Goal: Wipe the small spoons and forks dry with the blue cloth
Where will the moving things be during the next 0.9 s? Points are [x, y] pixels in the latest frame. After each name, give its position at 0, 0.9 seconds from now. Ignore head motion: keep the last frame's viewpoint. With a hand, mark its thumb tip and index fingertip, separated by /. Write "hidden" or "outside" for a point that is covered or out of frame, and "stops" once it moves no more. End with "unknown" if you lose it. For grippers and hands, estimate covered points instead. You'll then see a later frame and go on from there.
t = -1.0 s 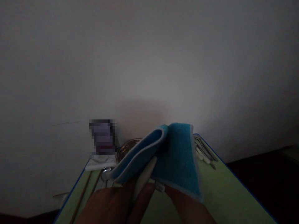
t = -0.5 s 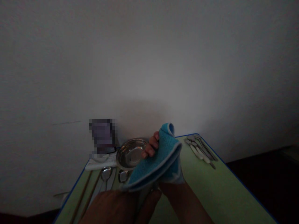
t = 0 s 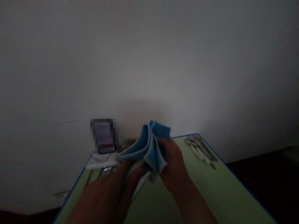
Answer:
blue cloth: [149, 146] [149, 138]
left hand: [137, 177]/[138, 168] [141, 179]/[140, 173]
right hand: [159, 139]/[155, 137] [165, 129]/[153, 128]

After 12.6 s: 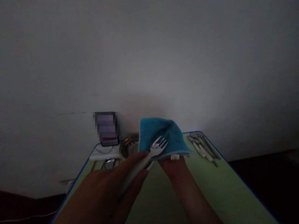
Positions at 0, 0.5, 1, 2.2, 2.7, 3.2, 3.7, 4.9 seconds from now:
blue cloth: [162, 136] [157, 137] [162, 135] [152, 134] [160, 130] [153, 133] [154, 140] [150, 179]
white-handled fork: [144, 162] [146, 160] [144, 162] [149, 158] [130, 146] [122, 144] [130, 159] [130, 149]
left hand: [144, 176]/[150, 154] [145, 176]/[149, 150] [141, 182]/[146, 154] [151, 168]/[154, 151] [132, 154]/[137, 151] [122, 147]/[125, 130] [125, 145]/[130, 143] [128, 152]/[130, 153]
right hand: [172, 125]/[151, 124] [162, 124]/[147, 127] [170, 123]/[157, 122] [163, 128]/[157, 135] [171, 125]/[166, 119] [167, 130]/[162, 127] [162, 136]/[153, 138] [151, 168]/[136, 151]

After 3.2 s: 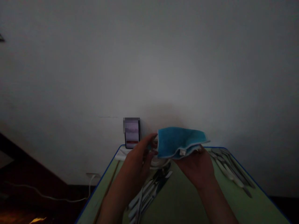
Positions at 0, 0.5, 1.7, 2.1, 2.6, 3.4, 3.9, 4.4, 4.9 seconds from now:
blue cloth: [178, 141] [181, 148] [182, 185] [174, 185] [180, 201] [179, 197] [182, 196] [179, 204] [199, 212]
white-handled fork: [153, 148] [159, 163] [161, 153] [163, 156] hidden hidden hidden hidden [172, 177]
left hand: [152, 151]/[155, 135] [156, 149]/[159, 148] [158, 156]/[159, 157] [161, 156]/[161, 158] [165, 165]/[160, 179] [166, 163]/[164, 177] [169, 163]/[164, 179] [165, 167]/[160, 182] [156, 164]/[153, 180]
right hand: [192, 140]/[188, 137] [189, 146]/[179, 146] [182, 175]/[167, 156] [167, 171]/[165, 159] [172, 190]/[166, 175] [169, 183]/[165, 170] [175, 178]/[180, 188] [167, 175]/[168, 185] [184, 189]/[181, 188]

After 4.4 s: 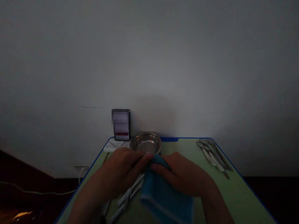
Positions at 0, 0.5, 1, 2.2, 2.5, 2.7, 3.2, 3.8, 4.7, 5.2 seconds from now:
blue cloth: [164, 192] [182, 198] [166, 190] [174, 197] [190, 193] [184, 197] [184, 194] [180, 187] stops
white-handled fork: hidden [158, 167] hidden [156, 165] [168, 159] [163, 163] [163, 164] [160, 163] [160, 159] [159, 157]
left hand: [151, 158]/[146, 173] [141, 155]/[138, 171] [153, 155]/[146, 170] [147, 153]/[144, 167] [147, 165]/[153, 146] [151, 168]/[160, 151] [158, 173]/[161, 158] [158, 171]/[168, 155] [161, 164]/[157, 170] [149, 146]/[146, 152]
right hand: [152, 166]/[154, 175] [168, 178]/[167, 177] [153, 166]/[154, 169] [161, 177]/[160, 175] [173, 168]/[167, 167] [169, 176]/[164, 171] [169, 172]/[165, 171] [166, 169]/[162, 167] [162, 170]/[160, 166] [165, 168]/[161, 165]

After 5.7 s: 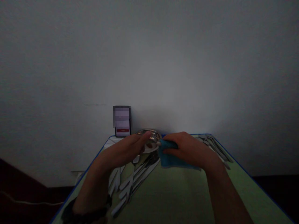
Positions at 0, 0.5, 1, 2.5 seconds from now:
blue cloth: [174, 157] [182, 172] [179, 174] [186, 163]
white-handled fork: [159, 143] [160, 149] [154, 153] hidden
left hand: [153, 135]/[147, 155] [151, 153]/[154, 150] [155, 164]/[155, 166] unknown
right hand: [164, 152]/[160, 147] [164, 157]/[162, 155] [160, 161]/[158, 160] [171, 148]/[171, 148]

